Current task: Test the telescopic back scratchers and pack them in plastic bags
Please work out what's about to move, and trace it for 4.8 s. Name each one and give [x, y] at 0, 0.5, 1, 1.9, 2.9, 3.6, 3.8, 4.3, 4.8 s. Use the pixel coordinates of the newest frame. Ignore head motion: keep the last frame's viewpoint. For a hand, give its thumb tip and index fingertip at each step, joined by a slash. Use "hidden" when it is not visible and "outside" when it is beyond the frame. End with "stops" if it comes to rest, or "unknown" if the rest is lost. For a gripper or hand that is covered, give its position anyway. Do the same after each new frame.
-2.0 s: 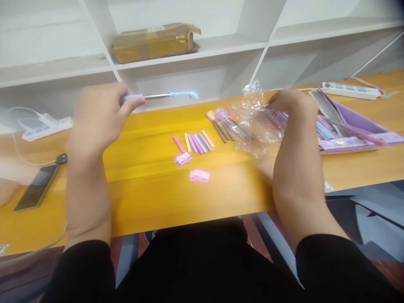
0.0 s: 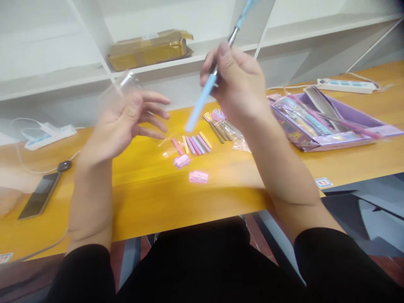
blue telescopic back scratcher: [225, 51] [198, 105] [197, 94] [193, 109] [176, 102] [166, 106] [143, 93] [128, 97] [101, 93]
clear plastic bag: [136, 109] [101, 88] [103, 86] [124, 99] [126, 95] [122, 101] [103, 94] [104, 99] [96, 95]
left hand: [151, 96]/[170, 104] [43, 22]/[125, 69] [72, 44]/[116, 68] [162, 98]/[159, 98] [140, 69]/[159, 86] [157, 77]/[177, 98] [118, 54]/[154, 84] [142, 69]/[170, 98] [143, 67]/[176, 96]
right hand: [210, 38]/[205, 73] [190, 109]/[195, 122] [188, 101]/[190, 110] [186, 121]/[184, 104] [175, 105]/[195, 119] [168, 108]/[199, 120] [182, 109]/[199, 116] [174, 114]/[194, 115] [164, 113]/[190, 107]

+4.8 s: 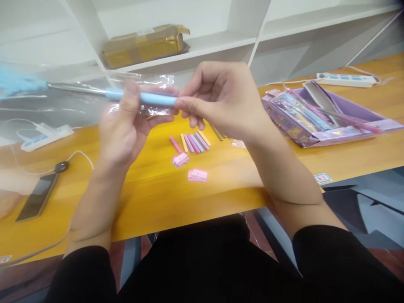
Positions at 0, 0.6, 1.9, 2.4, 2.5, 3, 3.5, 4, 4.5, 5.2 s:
blue telescopic back scratcher: [90, 90] [88, 83] [134, 67] [139, 72] [141, 74] [137, 60] [129, 55] [119, 52] [110, 69] [87, 84]
clear plastic bag: [85, 93] [83, 82] [133, 64] [136, 70] [139, 71] [136, 58] [127, 55] [118, 53] [109, 67] [87, 80]
left hand: [133, 62]/[171, 93] [151, 79]/[172, 110] [180, 121]/[173, 130] [176, 108]/[165, 122] [177, 110]/[164, 125] [179, 121]/[169, 127] [177, 135]/[170, 128] [176, 126]/[174, 125] [177, 136]/[172, 144] [175, 147]/[174, 151]
right hand: [158, 111]/[186, 104] [169, 123]/[174, 100] [163, 132]/[167, 127] [156, 136]/[160, 136] [156, 135]/[163, 139] [165, 121]/[171, 126] [168, 120]/[174, 122] [167, 114]/[181, 104] [157, 129]/[190, 127] [160, 130]/[172, 152]

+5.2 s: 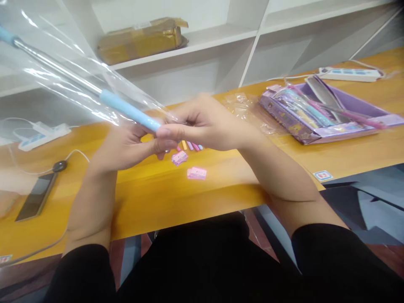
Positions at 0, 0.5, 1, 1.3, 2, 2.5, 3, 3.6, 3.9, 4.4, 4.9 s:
blue telescopic back scratcher: [76, 79] [69, 81] [84, 63] [102, 75] [145, 120] [156, 149] [160, 158] [165, 158] stops
clear plastic bag: [76, 76] [69, 76] [85, 60] [100, 69] [136, 103] [150, 135] [157, 140] [162, 141] [162, 141] [163, 138] [161, 143]
pink printed label card: [180, 157] [180, 157] hidden hidden hidden hidden hidden [180, 157] [180, 155] [183, 73] [165, 123]
left hand: [172, 146]/[172, 150] [172, 163]/[187, 152] [167, 165]/[189, 158] [167, 168]/[195, 169] [148, 99]/[155, 86] [144, 86]/[140, 86] [161, 101]/[152, 109] [167, 106]/[160, 117] [170, 110]/[157, 117] [158, 99]/[158, 102] [151, 93]/[143, 118]
right hand: [154, 128]/[169, 150] [153, 144]/[175, 161] [167, 148]/[180, 168] [174, 158]/[185, 173] [177, 170]/[180, 176] [178, 180]/[176, 181] unknown

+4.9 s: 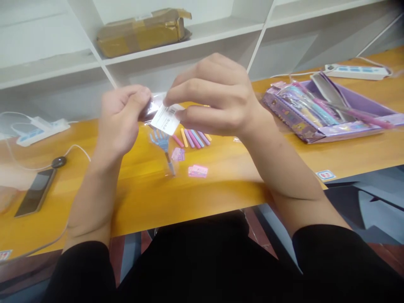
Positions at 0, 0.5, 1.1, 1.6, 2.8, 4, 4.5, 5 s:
blue telescopic back scratcher: [167, 157] [168, 157] [168, 156] [169, 156] [175, 151] stops
clear plastic bag: [162, 140] [164, 141] [163, 141] [164, 139] [171, 128] [173, 125] stops
pink printed label card: [167, 119] [167, 123] [166, 122] [166, 119] [179, 52] [181, 43] [178, 60] [170, 72]
left hand: [152, 86]/[143, 113] [153, 86]/[141, 117] [151, 89]/[142, 116] [146, 86]/[155, 107] [178, 138]/[167, 87] [177, 135]/[178, 70] [176, 137]/[174, 69] [173, 145]/[171, 73]
right hand: [182, 104]/[186, 113] [179, 109]/[189, 117] [172, 113]/[186, 119] [168, 111]/[178, 116] [193, 69]/[201, 68] [196, 62]/[195, 44] [194, 70]/[189, 53] [188, 76]/[193, 72]

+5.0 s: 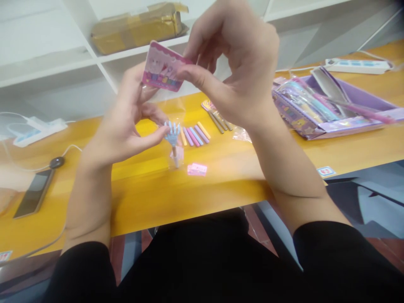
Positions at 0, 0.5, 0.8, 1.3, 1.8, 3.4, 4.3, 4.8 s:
clear plastic bag: [171, 124] [172, 123] [171, 124] [171, 127] [171, 127] [167, 135] [169, 139] [166, 140]
pink printed label card: [165, 67] [165, 85] [164, 93] [165, 103] [166, 106] [158, 108] [163, 114] [158, 119]
left hand: [170, 144]/[166, 68] [171, 147]/[164, 68] [169, 144]/[167, 68] [170, 147]/[167, 70] [170, 146]/[171, 70] [163, 113]/[165, 110] [163, 123]/[161, 119] [152, 127]/[157, 122]
right hand: [184, 71]/[189, 67] [183, 71]/[175, 78] [186, 78]/[174, 87] [178, 100]/[160, 94] [176, 85]/[166, 54] [164, 117]/[175, 117] [160, 120]/[180, 126] [166, 122]/[176, 129]

